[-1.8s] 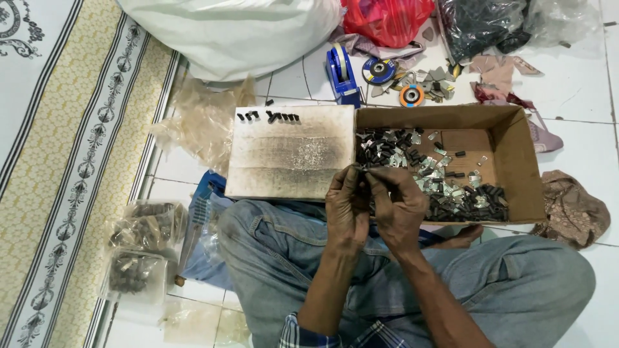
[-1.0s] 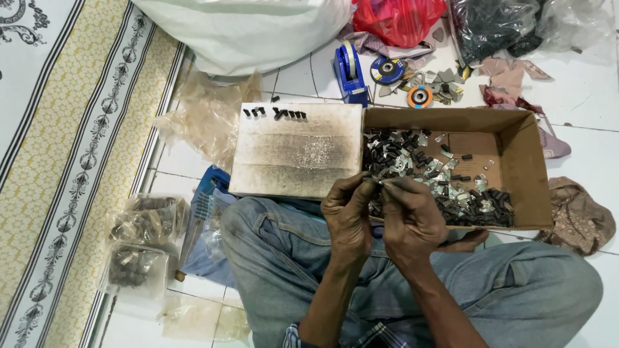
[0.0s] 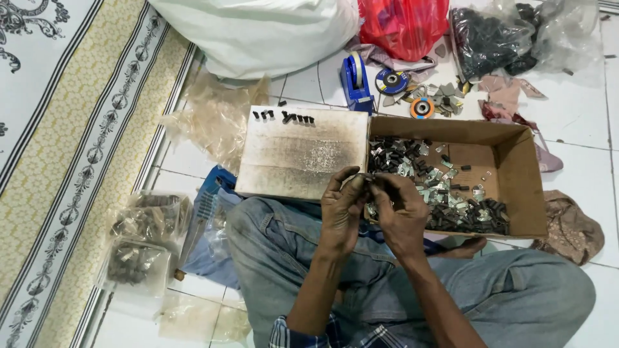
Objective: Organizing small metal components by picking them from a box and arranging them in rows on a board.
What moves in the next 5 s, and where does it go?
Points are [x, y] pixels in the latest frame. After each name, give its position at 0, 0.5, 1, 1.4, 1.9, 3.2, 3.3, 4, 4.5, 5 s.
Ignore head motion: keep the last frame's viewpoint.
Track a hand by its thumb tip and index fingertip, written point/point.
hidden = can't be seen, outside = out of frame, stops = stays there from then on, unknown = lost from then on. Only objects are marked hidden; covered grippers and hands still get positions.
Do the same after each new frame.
small black metal component: [368, 178] [344, 183] [317, 135] [308, 127] stops
left hand: [359, 180]/[356, 171] [345, 183]/[343, 179] [331, 150]/[321, 141] [325, 139]/[318, 133] [323, 140]/[316, 130] [322, 145]/[325, 144] [322, 150]/[321, 149] [375, 195]/[375, 195] [366, 200]/[363, 207] [368, 193]/[364, 195]
right hand: [378, 186]/[380, 174] [350, 186]/[350, 180] [326, 138]/[325, 131] [320, 131]/[317, 124] [319, 131]/[317, 125] [324, 145]/[320, 127] [325, 152]/[320, 138] [392, 182]/[393, 180] [373, 204]/[372, 197] [370, 212]/[371, 209]

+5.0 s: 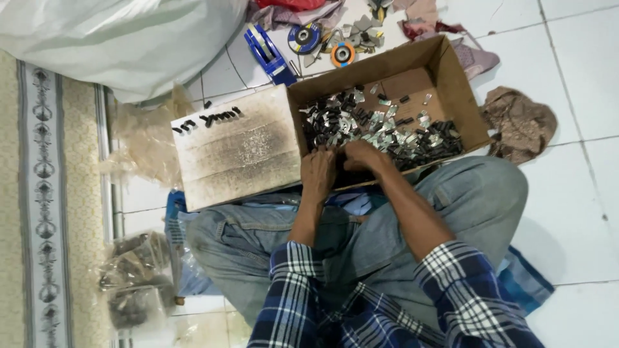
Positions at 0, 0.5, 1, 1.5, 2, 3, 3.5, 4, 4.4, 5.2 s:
left hand: [330, 152]/[328, 155] [335, 161]/[332, 150] [338, 161]/[337, 149] [337, 168]/[335, 150] [340, 163]/[337, 149] [333, 154]/[331, 146] [336, 154]/[330, 148] [336, 153]/[331, 144] [333, 147]/[334, 138] [324, 148]/[319, 142]
right hand: [348, 166]/[350, 163] [346, 144]/[344, 146] [349, 149]/[344, 142] [347, 147]/[344, 141] [340, 148]/[337, 140] [337, 151]/[337, 156] [340, 148]/[338, 144] [342, 142]/[339, 137] [342, 137]/[341, 134] [336, 138]/[335, 125]

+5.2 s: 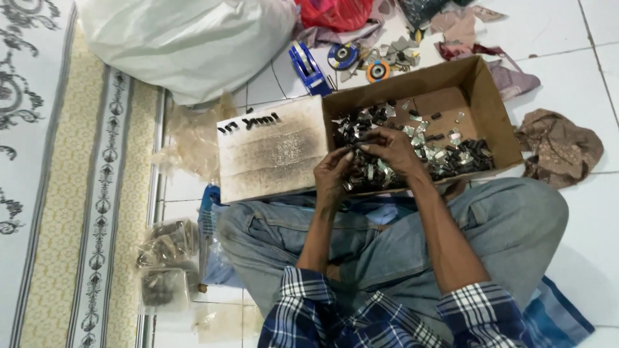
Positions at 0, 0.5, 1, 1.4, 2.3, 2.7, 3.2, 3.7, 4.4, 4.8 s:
small black metal component: [355, 146] [356, 151] [365, 159] [362, 154] [291, 111] stops
left hand: [351, 156]/[347, 150] [353, 158]/[349, 152] [361, 163]/[358, 158] [358, 159]/[357, 154] [291, 138]/[281, 115] [296, 137]/[286, 116] [289, 136]/[277, 114] [290, 140]/[279, 119] [292, 143]/[291, 130] [301, 138]/[303, 130]
right hand: [363, 147]/[364, 135] [363, 152]/[361, 146] [369, 159]/[364, 157] [365, 160]/[365, 150] [291, 110]/[287, 103] [294, 111]/[288, 106] [294, 115]/[287, 109] [294, 118]/[288, 108] [298, 118]/[296, 112] [307, 126]/[298, 116]

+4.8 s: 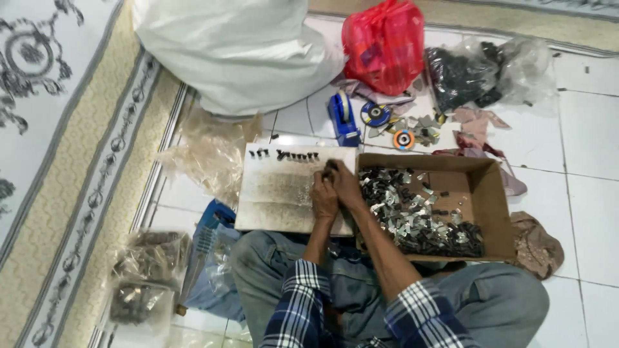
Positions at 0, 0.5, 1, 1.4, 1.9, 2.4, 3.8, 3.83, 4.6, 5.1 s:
left hand: [326, 181]/[330, 173] [364, 189]/[354, 179] [383, 230]/[385, 223] [383, 229]/[386, 225] [384, 236]/[384, 223] [383, 232]/[378, 214] [384, 217]/[383, 213] [383, 216]/[383, 212] [383, 216]/[380, 210] [382, 221]/[381, 217]
right hand: [334, 170]/[327, 158] [395, 211]/[392, 203] [379, 215]/[383, 204] [374, 218]/[379, 213] [417, 207]/[411, 206] [399, 214]/[401, 207] [390, 217]/[391, 212] [391, 215]/[392, 210] [388, 218]/[390, 212] [396, 220]/[397, 217]

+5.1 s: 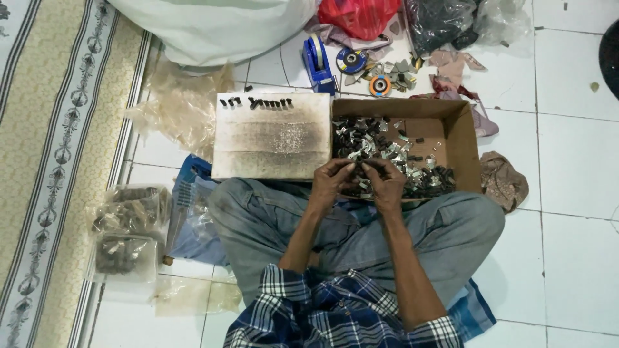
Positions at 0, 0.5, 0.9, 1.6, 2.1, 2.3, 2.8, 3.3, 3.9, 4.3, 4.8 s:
small black metal component: [358, 162] [351, 167] [345, 197] [312, 175] [292, 121] [288, 113] [287, 112] [287, 111] [294, 106] stops
left hand: [353, 166]/[353, 163] [350, 173]/[350, 169] [347, 197]/[349, 192] [311, 179]/[312, 170] [297, 146]/[292, 123] [298, 145]/[291, 122] [299, 145]/[292, 121] [303, 143]/[289, 118] [303, 148]/[295, 127] [316, 165]/[316, 148] [349, 171]/[355, 156]
right hand: [366, 164]/[367, 161] [360, 174]/[360, 172] [356, 196]/[354, 195] [322, 179]/[322, 174] [298, 122]/[295, 115] [295, 117]/[291, 111] [292, 116]/[289, 110] [294, 120]/[290, 110] [307, 138]/[299, 120] [325, 168]/[320, 154] [379, 177]/[378, 172]

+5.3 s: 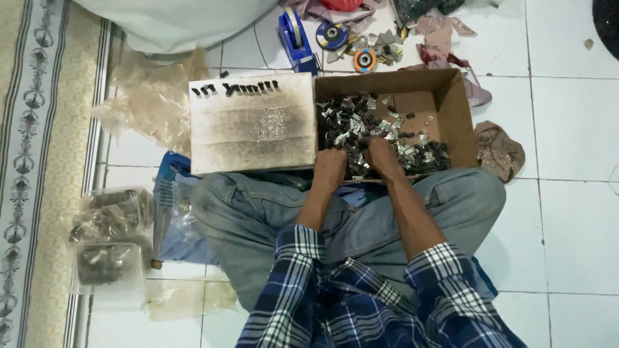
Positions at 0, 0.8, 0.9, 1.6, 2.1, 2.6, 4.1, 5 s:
left hand: [336, 159]/[338, 166] [338, 155]/[337, 161] [338, 154]/[339, 161] [339, 157]/[338, 164] [341, 159]/[340, 155] [345, 162]/[342, 141] [347, 137]/[345, 128] [337, 134]/[338, 134]
right hand: [365, 151]/[369, 149] [365, 149]/[367, 149] [365, 149]/[368, 151] [387, 116]/[389, 114] [371, 132]/[366, 126] [373, 131]/[374, 133] [360, 134]/[362, 129] [356, 135]/[359, 130]

